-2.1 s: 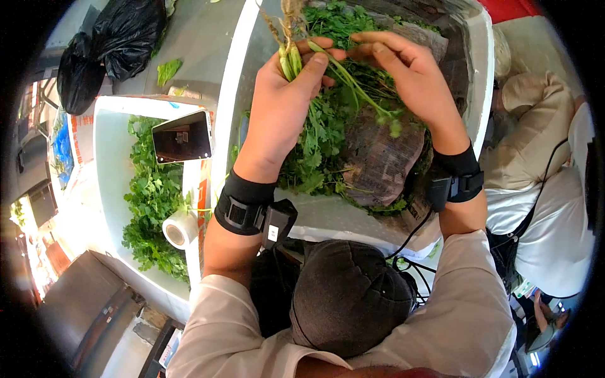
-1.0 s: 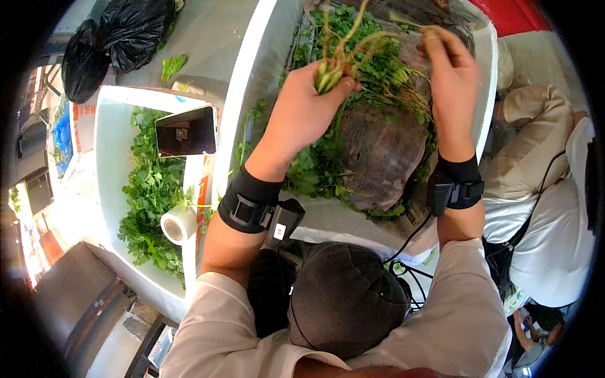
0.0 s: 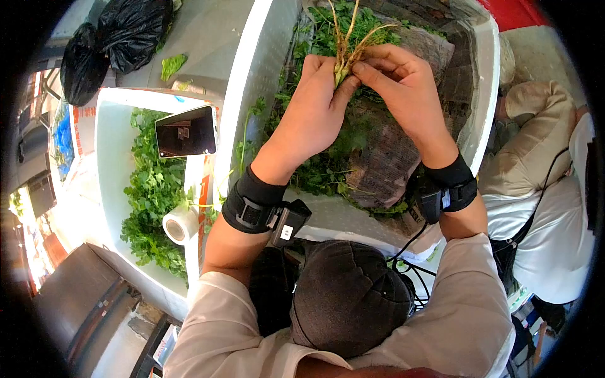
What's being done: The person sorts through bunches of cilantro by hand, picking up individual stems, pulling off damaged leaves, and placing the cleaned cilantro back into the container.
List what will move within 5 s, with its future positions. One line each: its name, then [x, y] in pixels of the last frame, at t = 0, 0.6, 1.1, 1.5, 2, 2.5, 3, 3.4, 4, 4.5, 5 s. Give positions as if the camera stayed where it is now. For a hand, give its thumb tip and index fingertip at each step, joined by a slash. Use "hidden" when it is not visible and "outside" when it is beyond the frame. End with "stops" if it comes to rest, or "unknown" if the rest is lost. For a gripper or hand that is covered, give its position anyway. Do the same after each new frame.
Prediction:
bunch of cilantro with roots: [333, 104] [328, 86] [321, 100] [324, 102] [319, 100] [319, 101] [318, 102] [316, 95] [312, 102] [324, 111] [306, 98]
thick cilantro sprig: hidden hidden hidden hidden hidden hidden [408, 19] [436, 21] [393, 58] [372, 98] [384, 53]
left hand: [352, 78]/[351, 62] [293, 34]/[314, 42] [274, 30]/[299, 46] [293, 34]/[310, 53] [296, 33]/[312, 57] [302, 38]/[315, 56] [306, 37]/[317, 59] [302, 35]/[313, 56] [320, 41]/[327, 51] [362, 72]/[362, 68] [280, 35]/[290, 36]
right hand: [358, 65]/[351, 55] [373, 56]/[355, 51] [425, 36]/[408, 33] [428, 80]/[425, 76] [408, 69]/[415, 68] [399, 71]/[406, 61] [423, 25]/[434, 12] [468, 21]/[480, 16] [415, 27]/[416, 10] [373, 63]/[364, 44] [415, 43]/[406, 27]

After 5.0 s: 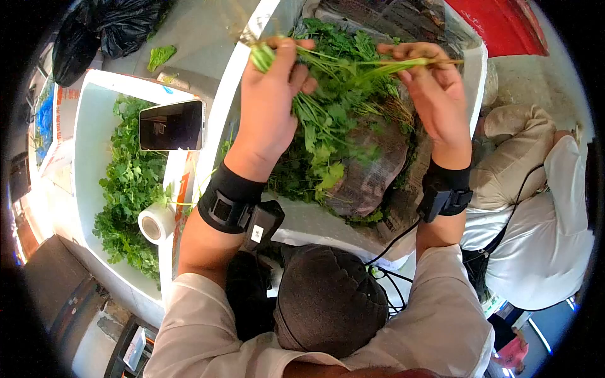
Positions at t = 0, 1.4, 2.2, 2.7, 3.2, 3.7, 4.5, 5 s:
bunch of cilantro with roots: [302, 104] [318, 119] [319, 116] [319, 113] [312, 111] stops
thick cilantro sprig: [383, 69] [365, 102] [341, 98] [343, 98] [346, 79] [349, 76] [344, 100] [342, 92]
left hand: [287, 39]/[296, 41] [359, 89]/[355, 79] [330, 63]/[336, 60] [325, 59]/[331, 53] [316, 48]/[327, 39] [325, 57]/[322, 45] [321, 55]/[324, 55] [326, 61]/[321, 59]
right hand: [413, 64]/[408, 48] [375, 74]/[368, 62] [372, 87]/[364, 65] [356, 100]/[359, 81] [367, 89]/[370, 77] [372, 82]/[376, 71] [362, 93]/[363, 74] [370, 79]/[359, 80]

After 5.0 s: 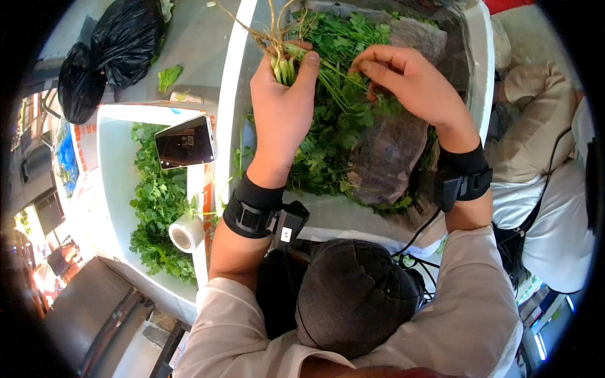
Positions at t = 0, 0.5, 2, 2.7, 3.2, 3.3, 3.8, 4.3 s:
bunch of cilantro with roots: [308, 104] [307, 107] [316, 109] [319, 112] [327, 113] [325, 113] [314, 109] [311, 105]
thick cilantro sprig: [336, 80] [347, 89] [354, 85] [349, 93] [349, 107] [348, 107] [340, 91] [336, 89]
left hand: [311, 53]/[308, 52] [316, 53]/[318, 53] [338, 64]/[336, 58] [343, 68]/[343, 59] [353, 85]/[355, 72] [352, 79]/[357, 68] [318, 53]/[329, 44] [286, 48]/[300, 30]
right hand: [362, 61]/[353, 64] [362, 69]/[353, 64] [354, 75]/[348, 47] [360, 67]/[356, 53] [397, 26]/[399, 14] [409, 23]/[412, 9] [373, 51]/[363, 30] [368, 56]/[360, 32]

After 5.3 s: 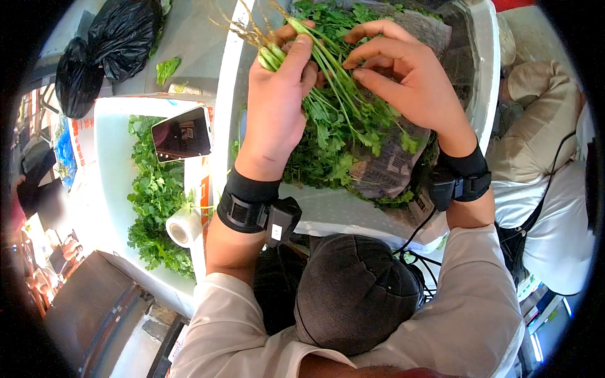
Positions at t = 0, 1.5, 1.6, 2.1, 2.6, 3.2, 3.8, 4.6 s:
bunch of cilantro with roots: [310, 96] [319, 101] [321, 103] [307, 83] [314, 80] [309, 69] [276, 99] [241, 103]
thick cilantro sprig: [338, 80] [343, 80] [346, 80] [327, 60] [333, 56] hidden hidden hidden
left hand: [304, 34]/[312, 26] [333, 45]/[345, 49] [338, 49]/[349, 53] [267, 29]/[285, 27] [302, 30]/[322, 29] [285, 27]/[307, 44] [249, 23]/[257, 35] [193, 37]/[200, 49]
right hand: [360, 71]/[351, 63] [356, 68]/[355, 64] [356, 72]/[358, 69] [409, 25]/[415, 4] [348, 69]/[345, 51] [388, 35]/[392, 31] [386, 62]/[373, 49] [360, 79]/[359, 77]

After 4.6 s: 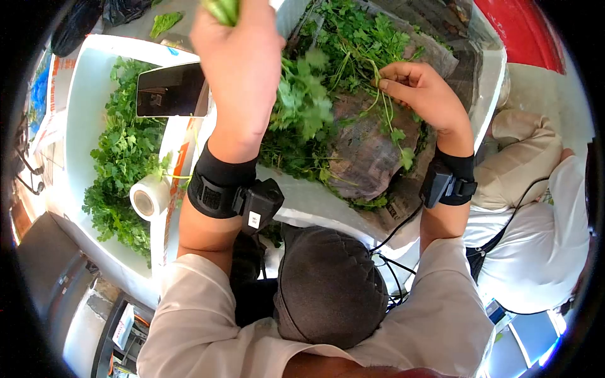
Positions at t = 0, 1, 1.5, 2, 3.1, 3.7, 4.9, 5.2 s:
bunch of cilantro with roots: [274, 66] [324, 85] [315, 77] [333, 78] [334, 60] [291, 37] [274, 35] [273, 35]
thin cilantro sprig: [384, 99] [389, 84] [395, 65] [369, 57] hidden hidden hidden hidden
left hand: outside [367, 57]/[358, 48] [342, 34]/[344, 22] [365, 41]/[364, 35] [335, 2]/[338, 24] outside/[260, 10] outside/[260, 16] outside/[263, 12]
right hand: [380, 83]/[376, 80] [384, 76]/[377, 70] [396, 66]/[389, 57] [372, 66]/[373, 55] [374, 76]/[367, 59] [376, 92]/[374, 74] [346, 91]/[360, 60] [348, 90]/[357, 57]

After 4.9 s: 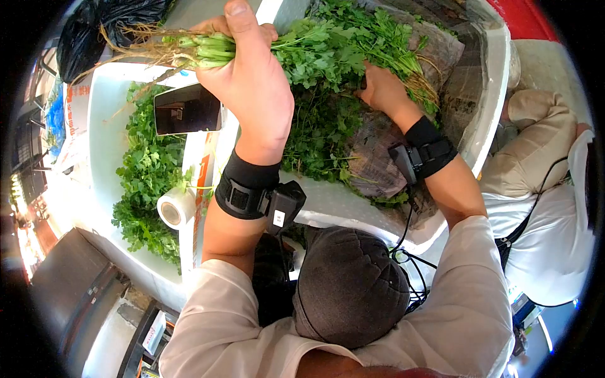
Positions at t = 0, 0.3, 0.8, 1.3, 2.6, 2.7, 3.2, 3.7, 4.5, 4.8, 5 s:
bunch of cilantro with roots: [265, 52] [264, 52] [313, 78] [324, 82] [342, 88] [343, 93] [343, 80] [346, 80] [335, 61] [338, 66] [336, 69]
small leafy cilantro sprig: hidden hidden [381, 70] [376, 76] [383, 100] [385, 110] hidden hidden hidden hidden hidden
left hand: [235, 2]/[249, 36] [236, 3]/[251, 31] [352, 37]/[339, 32] [357, 37]/[355, 36] [380, 72]/[369, 68] [386, 93]/[375, 85] [358, 38]/[362, 40] [359, 36]/[361, 45] [312, 9]/[332, 33] [318, 11]/[332, 39] [332, 17]/[342, 44]
right hand: [356, 90]/[366, 58] [358, 89]/[363, 55] [377, 66]/[378, 13] [379, 68]/[371, 36] [386, 53]/[387, 37] [401, 43]/[401, 28] [364, 67]/[365, 48] [366, 64]/[363, 53] [364, 76]/[362, 51] [357, 87]/[358, 63] [356, 85]/[361, 67]

